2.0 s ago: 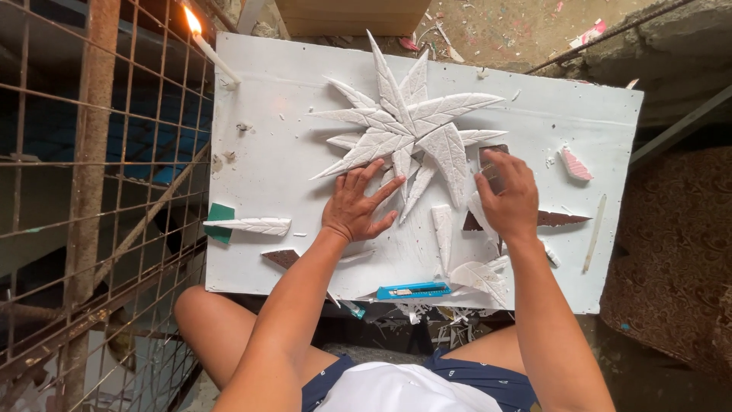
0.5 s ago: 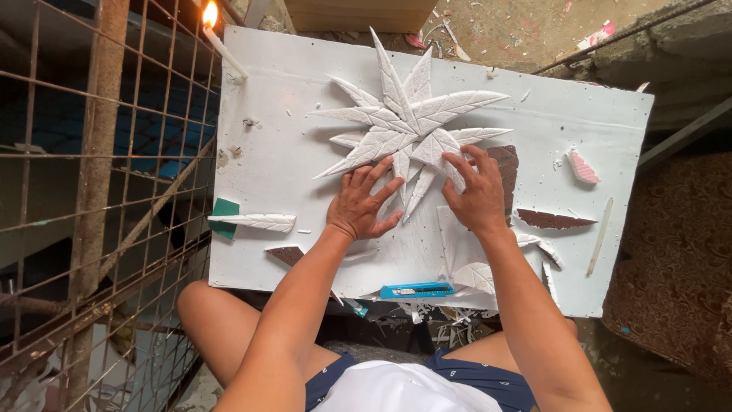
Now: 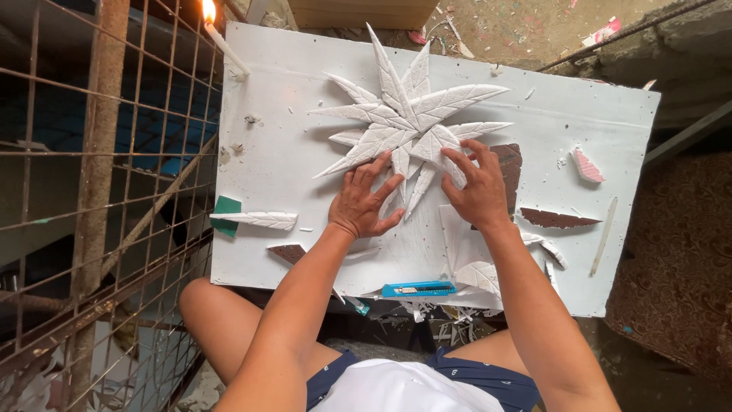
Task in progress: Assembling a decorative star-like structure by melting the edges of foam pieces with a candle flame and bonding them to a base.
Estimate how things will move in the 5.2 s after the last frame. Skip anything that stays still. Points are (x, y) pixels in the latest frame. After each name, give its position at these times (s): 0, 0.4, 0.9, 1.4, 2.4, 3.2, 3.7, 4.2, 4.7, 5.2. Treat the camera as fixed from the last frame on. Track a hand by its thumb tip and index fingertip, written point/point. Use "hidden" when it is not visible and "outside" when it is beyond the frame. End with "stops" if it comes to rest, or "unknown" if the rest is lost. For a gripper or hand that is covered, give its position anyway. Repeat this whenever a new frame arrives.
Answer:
left hand: (403, 211)/(401, 178) (404, 210)/(399, 177) (403, 213)/(405, 178) (402, 211)/(398, 175) (398, 208)/(396, 169) (386, 175)/(392, 151) (393, 177)/(393, 156) (393, 178)/(393, 155) (393, 178)/(395, 152) (363, 167)/(355, 143)
right hand: (445, 173)/(444, 152) (441, 166)/(441, 146) (439, 165)/(436, 141) (442, 163)/(436, 142) (432, 163)/(434, 144) (432, 176)/(431, 145) (437, 177)/(434, 148) (440, 177)/(432, 150) (432, 171)/(436, 147) (435, 168)/(433, 148)

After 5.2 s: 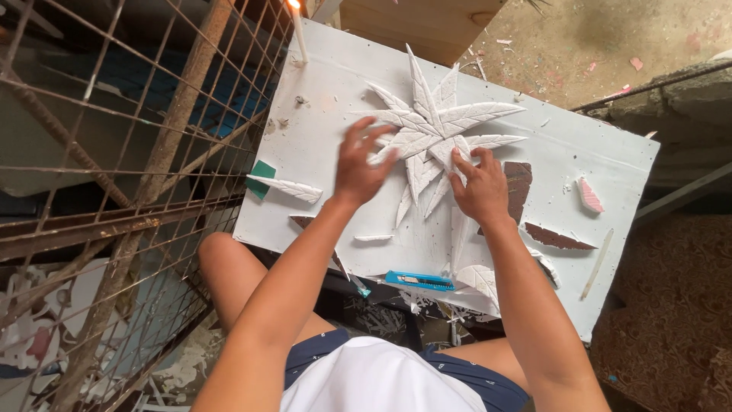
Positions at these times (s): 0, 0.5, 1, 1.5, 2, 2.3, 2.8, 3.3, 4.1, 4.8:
left hand: (393, 155)/(391, 131) (262, 338)/(232, 333) unknown
right hand: (454, 172)/(455, 153) (500, 185)/(515, 161) (555, 326)/(556, 341) (569, 337)/(563, 354) (574, 344)/(571, 356) (574, 342)/(573, 350) (586, 360)/(582, 366) (478, 189)/(483, 177) (449, 163)/(454, 151) (449, 164)/(457, 151)

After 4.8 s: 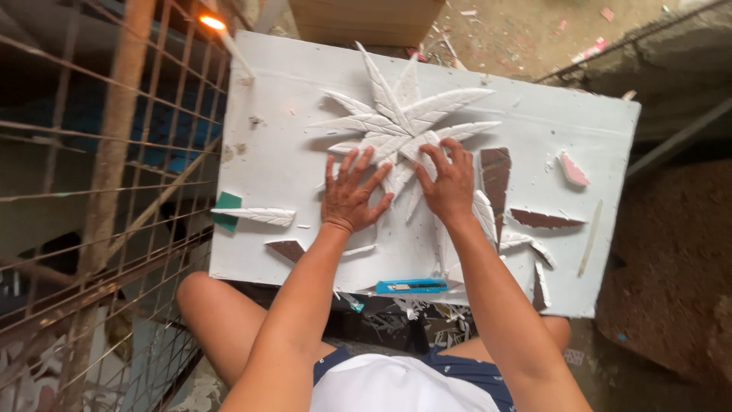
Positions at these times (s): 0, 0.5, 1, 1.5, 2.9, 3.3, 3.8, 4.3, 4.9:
translucent glue stick: (590, 238) (590, 238) (590, 238) (591, 231) (244, 47) (245, 49) (247, 52) (401, 118) (406, 166)
left hand: (392, 194)/(392, 165) (391, 193)/(389, 166) (389, 195)/(390, 167) (392, 193)/(390, 166) (384, 195)/(390, 168) (381, 195)/(381, 174) (379, 192)/(375, 180) (397, 186)/(388, 173) (387, 178)/(383, 172)
right hand: (419, 163)/(425, 149) (561, 245)/(561, 237) (479, 285)/(485, 264) (590, 254)/(591, 252) (255, 57)/(260, 64) (255, 56)/(260, 70) (254, 62)/(262, 67) (394, 121)/(393, 108) (411, 174)/(409, 166)

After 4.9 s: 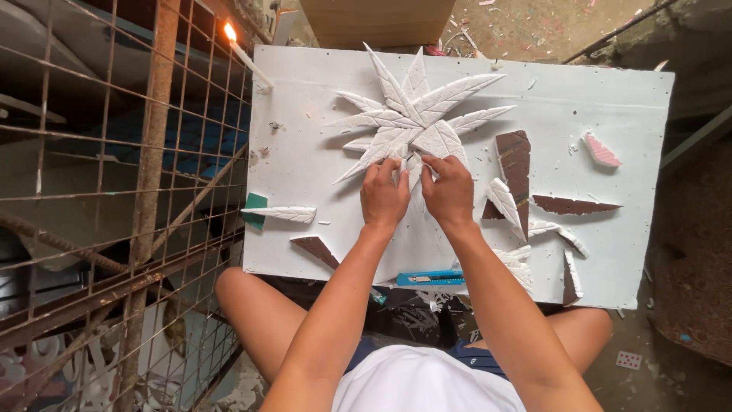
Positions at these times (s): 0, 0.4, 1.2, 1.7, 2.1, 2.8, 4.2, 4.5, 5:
translucent glue stick: (421, 159) (412, 164) (423, 172) hidden hidden hidden (439, 149) stops
left hand: (403, 173)/(399, 167) (405, 172)/(399, 168) (403, 171)/(399, 165) (403, 171)/(399, 164) (405, 171)/(401, 164) (407, 172)/(402, 165) (401, 171)/(403, 160) (401, 172)/(410, 143) (400, 171)/(406, 143)
right hand: (427, 168)/(425, 160) (417, 169)/(415, 160) (425, 174)/(424, 169) (421, 177)/(419, 188) (417, 181)/(420, 200) (466, 185)/(455, 196) (435, 159)/(444, 139) stops

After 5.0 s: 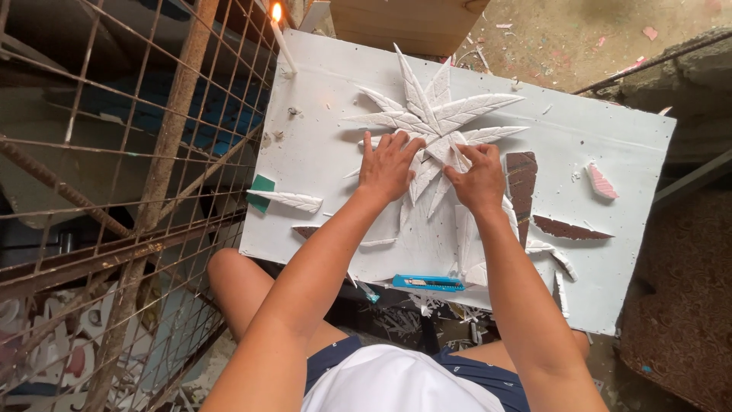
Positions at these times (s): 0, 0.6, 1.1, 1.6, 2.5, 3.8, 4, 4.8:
curved white foam leaf: (447, 150) (455, 155) (484, 154) (480, 153) (456, 153) stops
translucent glue stick: (457, 156) hidden hidden hidden hidden (529, 193) (515, 184) (557, 174)
left hand: (411, 174)/(421, 148) (409, 183)/(418, 161) (402, 184)/(418, 162) (400, 184)/(418, 163) stops
right hand: (448, 167)/(459, 147) (454, 176)/(468, 148) (478, 178)/(496, 149) (474, 182)/(491, 151) (455, 178)/(467, 149) (523, 200)/(527, 183) (507, 190)/(514, 172) (551, 181)/(556, 166)

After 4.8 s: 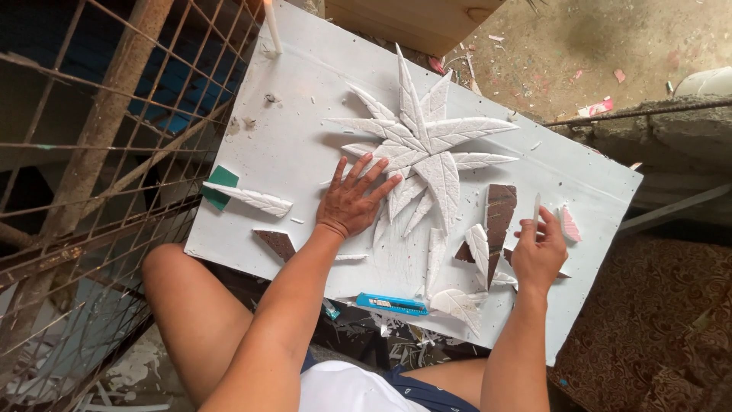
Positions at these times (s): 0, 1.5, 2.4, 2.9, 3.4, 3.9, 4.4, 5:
curved white foam leaf: (441, 177) (441, 177) (441, 177) (441, 177) (441, 177) (441, 177) (455, 179) (456, 170)
translucent glue stick: (536, 215) hidden (307, 13) (305, 17) (294, 16) (478, 163) hidden hidden
left hand: (375, 192)/(400, 176) (376, 192)/(402, 175) (379, 195)/(390, 180) (377, 198)/(394, 178) (376, 191)/(393, 175) (371, 190)/(401, 175) (392, 191)/(401, 174) (389, 193)/(401, 174)
right hand: (530, 221)/(537, 207) (446, 185)/(465, 165) (319, 34)/(319, 19) (321, 38)/(318, 31) (306, 37)/(307, 33) (463, 178)/(478, 169) (449, 200)/(466, 183) (425, 186)/(425, 175)

